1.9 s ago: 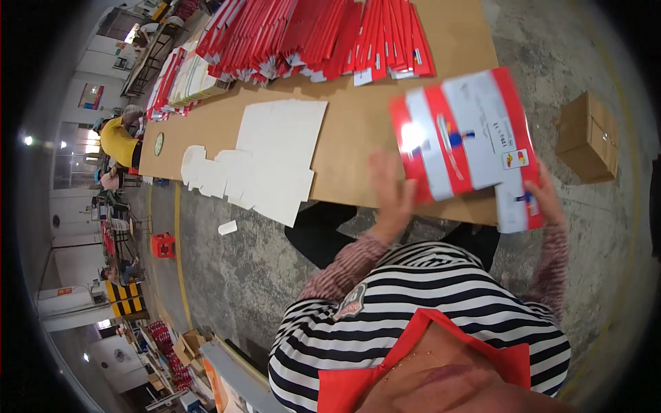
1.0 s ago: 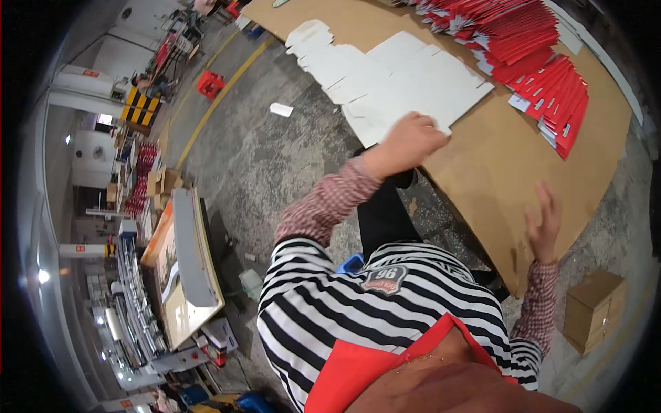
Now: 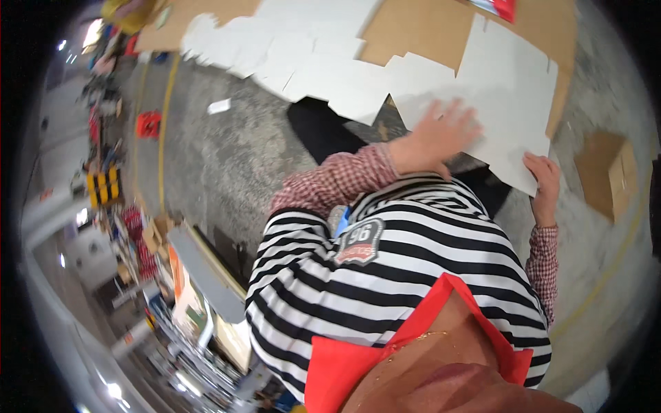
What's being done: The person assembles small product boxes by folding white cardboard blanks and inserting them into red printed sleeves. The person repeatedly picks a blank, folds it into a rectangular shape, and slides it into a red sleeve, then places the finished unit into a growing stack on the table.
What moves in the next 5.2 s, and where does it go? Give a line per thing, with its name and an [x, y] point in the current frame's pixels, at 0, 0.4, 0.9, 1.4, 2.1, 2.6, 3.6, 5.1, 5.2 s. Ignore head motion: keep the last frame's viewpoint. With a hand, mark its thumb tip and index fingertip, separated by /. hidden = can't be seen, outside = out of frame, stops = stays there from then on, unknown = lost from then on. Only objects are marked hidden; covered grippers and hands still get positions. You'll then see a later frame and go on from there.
red and white printed carton: [470, 98] [508, 106] [508, 112] [510, 124] [508, 129] [520, 123] [504, 100] [521, 125] [520, 126]
left hand: [448, 173]/[480, 133] [481, 129]/[491, 117] [457, 107]/[454, 89] [448, 130]/[451, 102] [471, 173]/[488, 126] [475, 174]/[510, 147] [433, 96]/[429, 89] [458, 146]/[468, 92] [460, 140]/[468, 94]
right hand: [527, 178]/[525, 158] [538, 151]/[555, 138] [499, 150]/[502, 134] [508, 160]/[509, 147] [496, 164]/[504, 142] [507, 168]/[520, 145] [490, 144]/[508, 112] [484, 152]/[495, 117] [479, 151]/[491, 118]

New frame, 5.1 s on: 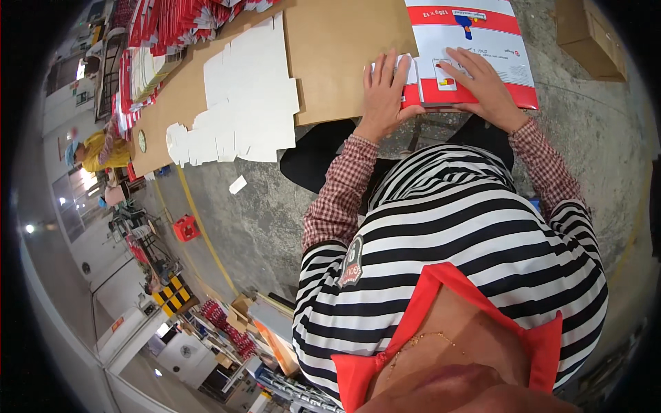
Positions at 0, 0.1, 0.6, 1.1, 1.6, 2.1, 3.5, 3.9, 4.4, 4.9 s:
red and white printed carton: [463, 57] [465, 58] [476, 53] [461, 35] outside outside hidden hidden hidden hidden
red and white printed carton: [248, 103] [248, 103] [248, 103] [248, 103] [255, 92] [245, 94] [448, 53] [453, 60] [483, 61] [476, 51]
left hand: [430, 114]/[405, 59] [431, 107]/[409, 60] [412, 51]/[398, 27] [368, 83]/[339, 63] [312, 133]/[283, 126] [313, 118]/[312, 107] [453, 95]/[451, 65] [402, 92]/[392, 79] [478, 146]/[486, 87] [404, 117]/[398, 98]
right hand: [459, 103]/[443, 64] [455, 105]/[442, 68] [549, 86]/[546, 71] [530, 59]/[521, 34] outside [408, 8]/outside [483, 77]/[483, 48] [476, 109]/[467, 80] [556, 116]/[563, 107] [487, 84]/[482, 43]

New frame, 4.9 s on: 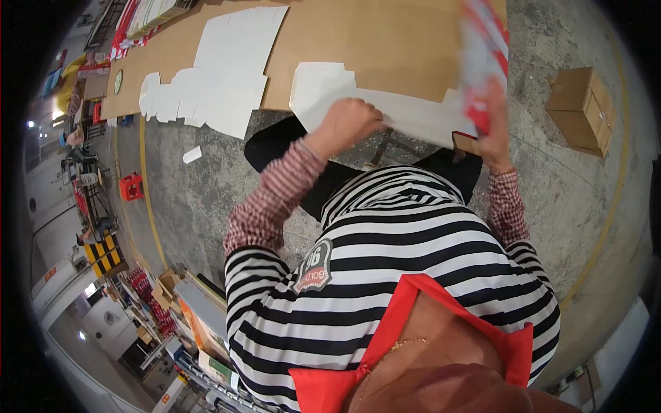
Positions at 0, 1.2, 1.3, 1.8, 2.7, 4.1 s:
red and white printed carton: [470, 88] [439, 89] [439, 88] [453, 86] [485, 80] outside
left hand: [378, 129]/[379, 111] [321, 114]/[310, 111] [322, 113]/[308, 109] [405, 132]/[399, 74] [414, 79]/[413, 52] [258, 125]/[242, 117]
right hand: [468, 120]/[478, 82] [396, 145]/[384, 115] [396, 145]/[383, 115] [435, 130]/[426, 95] [524, 143]/[519, 126] [483, 35]/[478, 28]

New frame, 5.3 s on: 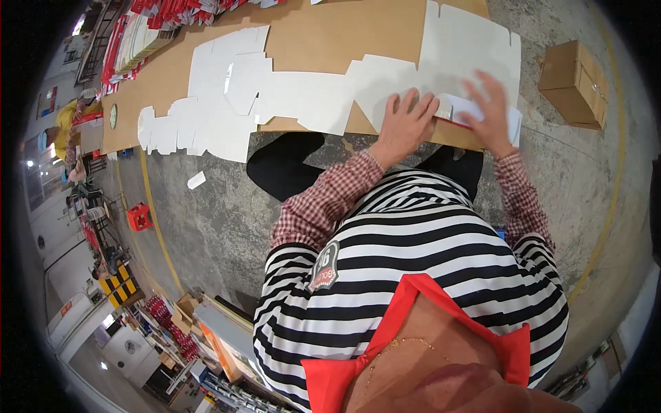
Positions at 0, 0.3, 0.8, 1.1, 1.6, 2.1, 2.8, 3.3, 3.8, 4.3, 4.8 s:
red and white printed carton: [436, 81] [439, 86] [444, 87] [498, 101] [437, 74] [420, 79] [428, 84] [434, 73] [434, 78] [439, 73] [466, 50]
left hand: [430, 125]/[436, 101] [383, 109]/[377, 92] [431, 154]/[439, 105] [465, 190]/[487, 132] [373, 111]/[366, 106] [345, 142]/[350, 121] [383, 131]/[368, 101] [393, 127]/[373, 73] [397, 126]/[376, 75] [387, 77]/[380, 53] [415, 93]/[393, 63]
right hand: [460, 110]/[466, 81] [446, 128]/[441, 104] [502, 135]/[528, 120] [508, 121]/[521, 112] [435, 119]/[443, 75] [375, 134]/[365, 108] [396, 145]/[380, 122] [419, 121]/[403, 83] [416, 125]/[404, 86] [485, 107]/[493, 87] [502, 110]/[508, 86]

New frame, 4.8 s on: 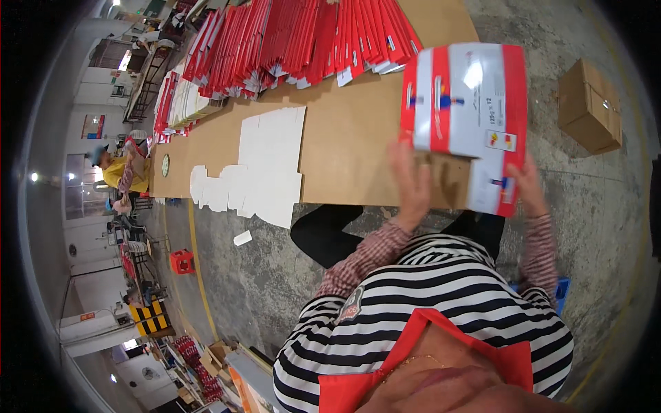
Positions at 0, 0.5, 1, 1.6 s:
red and white printed carton: [470, 114] [448, 53] [393, 39] [379, 34]
left hand: [426, 167]/[405, 143] [354, 172]/[335, 160] [360, 174]/[345, 161] [367, 169]/[352, 156]
right hand: [507, 165]/[511, 140] [478, 53]/[470, 35] [363, 29]/[373, 12] [333, 53]/[345, 33]

